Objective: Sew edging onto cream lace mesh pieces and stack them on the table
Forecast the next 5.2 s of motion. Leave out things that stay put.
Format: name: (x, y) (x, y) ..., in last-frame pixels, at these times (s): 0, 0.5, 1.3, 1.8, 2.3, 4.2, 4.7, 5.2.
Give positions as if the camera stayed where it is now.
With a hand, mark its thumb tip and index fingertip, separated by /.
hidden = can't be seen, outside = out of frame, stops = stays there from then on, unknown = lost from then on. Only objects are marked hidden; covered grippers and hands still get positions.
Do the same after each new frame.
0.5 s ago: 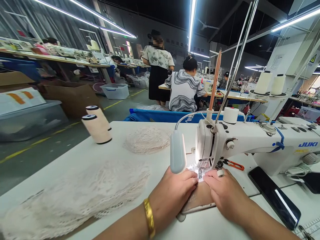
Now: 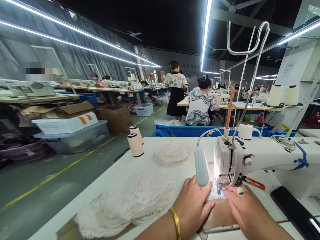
cream lace mesh piece: (216, 191) (228, 210) (224, 215) (223, 206) (221, 199) (205, 217) (210, 219) (212, 225)
left hand: (210, 202)/(211, 193) (223, 232)/(223, 220) (214, 211)/(220, 217) (217, 212)/(224, 220) (215, 209)/(223, 220) (206, 201)/(207, 204) (202, 223)/(202, 214) (207, 220)/(205, 218)
right hand: (235, 200)/(221, 193) (240, 199)/(233, 203) (233, 217)/(227, 220) (233, 217)/(225, 219) (234, 214)/(227, 216) (210, 222)/(205, 215) unknown

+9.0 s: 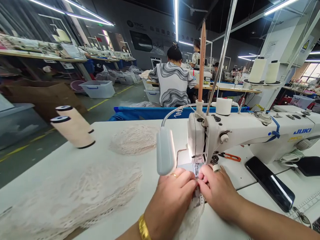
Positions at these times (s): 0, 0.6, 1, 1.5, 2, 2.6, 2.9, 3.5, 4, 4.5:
cream lace mesh piece: (194, 210) (195, 207) (193, 202) (192, 200) (192, 189) (190, 179) (190, 179) (192, 178) (191, 174) (189, 167)
left hand: (189, 182)/(194, 190) (193, 187)/(195, 194) (191, 180)/(196, 185) (193, 179)/(198, 181) (193, 200)/(196, 191) (186, 183)/(188, 187) (192, 179)/(194, 188) (186, 189)/(196, 195) (188, 190)/(197, 197) (185, 182)/(193, 189)
right hand: (204, 180)/(200, 184) (205, 185)/(202, 193) (207, 181)/(202, 188) (208, 181)/(205, 188) (206, 185)/(202, 191) (201, 175)/(202, 183) (202, 179)/(204, 188) (207, 186)/(204, 191) (209, 189)/(207, 196) (208, 184)/(203, 190)

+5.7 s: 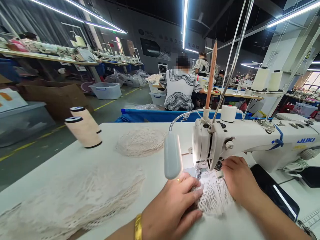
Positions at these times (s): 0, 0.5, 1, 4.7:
cream lace mesh piece: (213, 195) (205, 190) (203, 183) (179, 227)
left hand: (195, 206)/(198, 204) (192, 203)/(196, 211) (192, 198)/(198, 204) (169, 206)/(166, 203)
right hand: (222, 176)/(216, 179) (212, 197)/(206, 200) (213, 196)/(204, 200) (200, 233)/(187, 225)

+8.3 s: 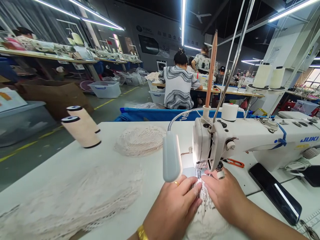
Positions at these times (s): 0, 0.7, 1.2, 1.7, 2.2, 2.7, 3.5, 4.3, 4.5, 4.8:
cream lace mesh piece: (204, 207) (205, 203) (204, 182) (201, 184) (201, 193) (200, 184) (200, 182) (198, 176) (197, 173) (196, 171)
left hand: (197, 194)/(202, 190) (189, 231)/(202, 199) unknown
right hand: (210, 184)/(204, 187) (206, 220)/(205, 199) (212, 176)/(208, 177) (211, 180)/(210, 188) (204, 204)/(215, 211) (202, 200)/(207, 195) (214, 204)/(207, 209) (212, 196)/(206, 201) (212, 193)/(205, 196) (211, 187)/(202, 187)

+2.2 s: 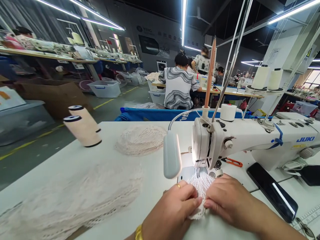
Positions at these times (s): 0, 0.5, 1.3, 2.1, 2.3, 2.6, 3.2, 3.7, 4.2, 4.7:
cream lace mesh piece: (200, 191) (199, 183) (199, 181) (197, 175) (196, 172) (195, 170) (194, 176) (202, 199) (200, 194) (199, 184)
left hand: (192, 198)/(198, 212) (191, 189)/(198, 198) (195, 198)/(198, 210) (191, 193)/(200, 199) (190, 189)/(200, 195) (191, 182)/(199, 187) (191, 187)/(184, 192) (190, 199)/(195, 206) (190, 192)/(195, 198) (192, 198)/(198, 207)
right hand: (203, 202)/(213, 209) (200, 198)/(206, 193) (212, 203)/(206, 208) (210, 195)/(204, 199) (211, 192)/(204, 194) (209, 186)/(201, 186) (210, 185)/(200, 183) (213, 196)/(208, 203) (214, 191)/(205, 194) (211, 196)/(202, 200)

